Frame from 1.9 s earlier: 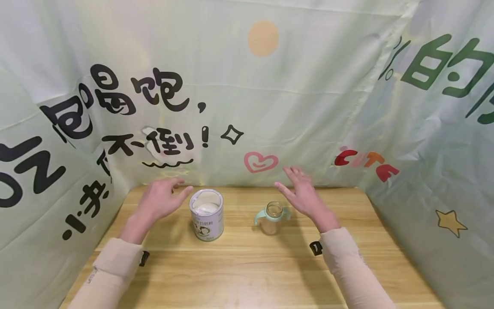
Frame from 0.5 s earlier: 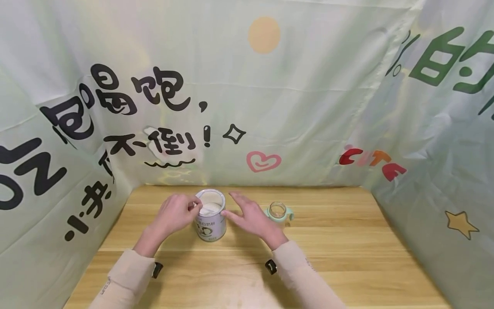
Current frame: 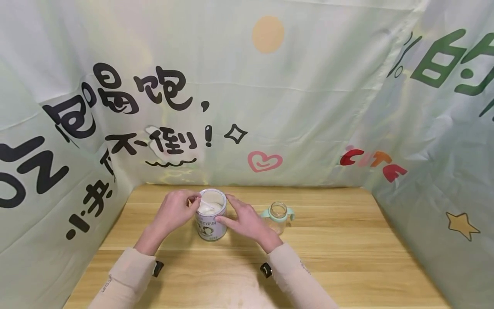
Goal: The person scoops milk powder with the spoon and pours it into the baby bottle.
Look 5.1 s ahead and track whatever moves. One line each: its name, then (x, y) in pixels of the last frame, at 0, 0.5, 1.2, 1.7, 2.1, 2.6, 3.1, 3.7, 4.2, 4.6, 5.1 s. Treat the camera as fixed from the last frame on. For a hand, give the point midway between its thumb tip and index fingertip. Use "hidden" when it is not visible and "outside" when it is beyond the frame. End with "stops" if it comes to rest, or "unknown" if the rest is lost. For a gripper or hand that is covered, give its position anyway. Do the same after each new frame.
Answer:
small white plastic measuring spoon: (206, 205) (205, 203) (204, 202) (204, 202) (204, 201) (206, 205) (206, 206) (204, 205) (204, 201) (203, 199) (202, 196)
left hand: (203, 200) (201, 198) (201, 195) (199, 193) (202, 192) (206, 199) (206, 203) (203, 198) (195, 191) (191, 190) (189, 191)

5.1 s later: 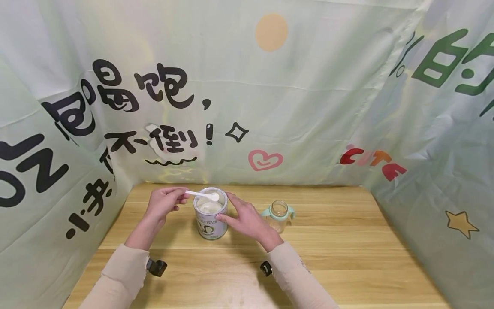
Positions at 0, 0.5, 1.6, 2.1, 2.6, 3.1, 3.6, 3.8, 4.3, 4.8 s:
small white plastic measuring spoon: (203, 195) (211, 189) (248, 188) (260, 189) (271, 196) (272, 197) (272, 198) stops
left hand: (190, 190) (197, 184) (237, 181) (249, 181) (261, 188) (262, 189) (264, 191) (264, 191) (264, 194) (264, 198)
right hand: (224, 204) (235, 199) (277, 196) (284, 202) (288, 208) (284, 210) stops

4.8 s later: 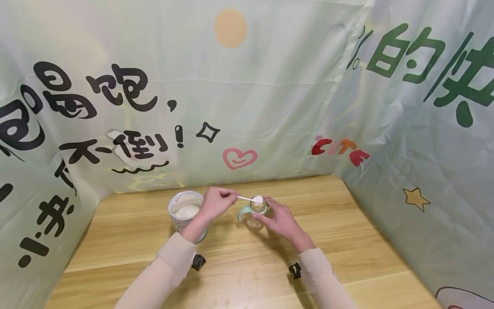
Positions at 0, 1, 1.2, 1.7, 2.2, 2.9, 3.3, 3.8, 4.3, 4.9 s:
small white plastic measuring spoon: (250, 199) (250, 202) (250, 202) (249, 200) (249, 201) (250, 203) (251, 202) (249, 200) (248, 195) (238, 189)
left hand: (241, 196) (242, 200) (242, 200) (240, 196) (241, 198) (242, 202) (241, 203) (241, 200) (239, 193) (225, 187)

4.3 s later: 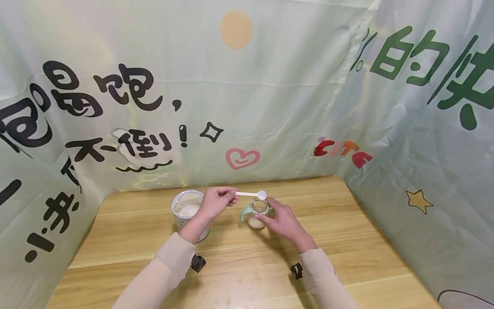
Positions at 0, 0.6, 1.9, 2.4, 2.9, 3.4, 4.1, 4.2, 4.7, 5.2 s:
small white plastic measuring spoon: (251, 195) (241, 189) (191, 190) (177, 198) (173, 202) (177, 204) (181, 210) stops
left hand: (241, 192) (228, 187) (176, 189) (162, 197) (160, 199) (169, 201) (175, 204) stops
right hand: (263, 207) (260, 202) (219, 201) (208, 204) (201, 205) stops

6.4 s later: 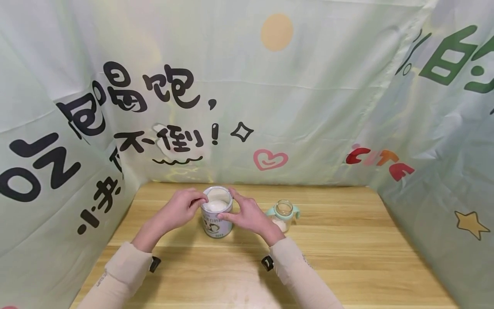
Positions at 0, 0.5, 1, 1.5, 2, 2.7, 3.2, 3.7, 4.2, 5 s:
small white plastic measuring spoon: (211, 206) (213, 207) (209, 205) (207, 201) (207, 199) (211, 194) (222, 189) (237, 188) (251, 187) (272, 196)
left hand: (209, 203) (211, 206) (209, 200) (203, 192) (197, 191) (198, 189) (210, 184) (225, 181) (240, 180) (263, 189)
right hand: (227, 201) (227, 201) (227, 202) (227, 202) (227, 202) (231, 201) (245, 196) (260, 194) (274, 196) (289, 205)

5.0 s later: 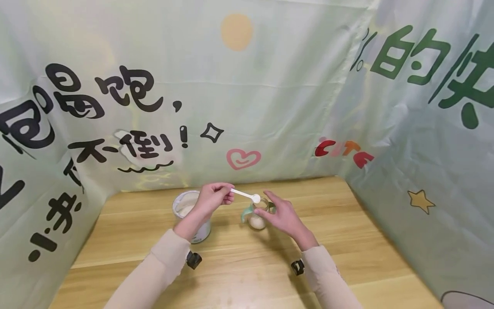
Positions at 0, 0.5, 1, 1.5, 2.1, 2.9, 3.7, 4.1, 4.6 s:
left hand: (237, 188) (243, 189) (244, 191) (244, 193) (245, 197) (246, 200) (246, 204) (246, 198) (242, 193)

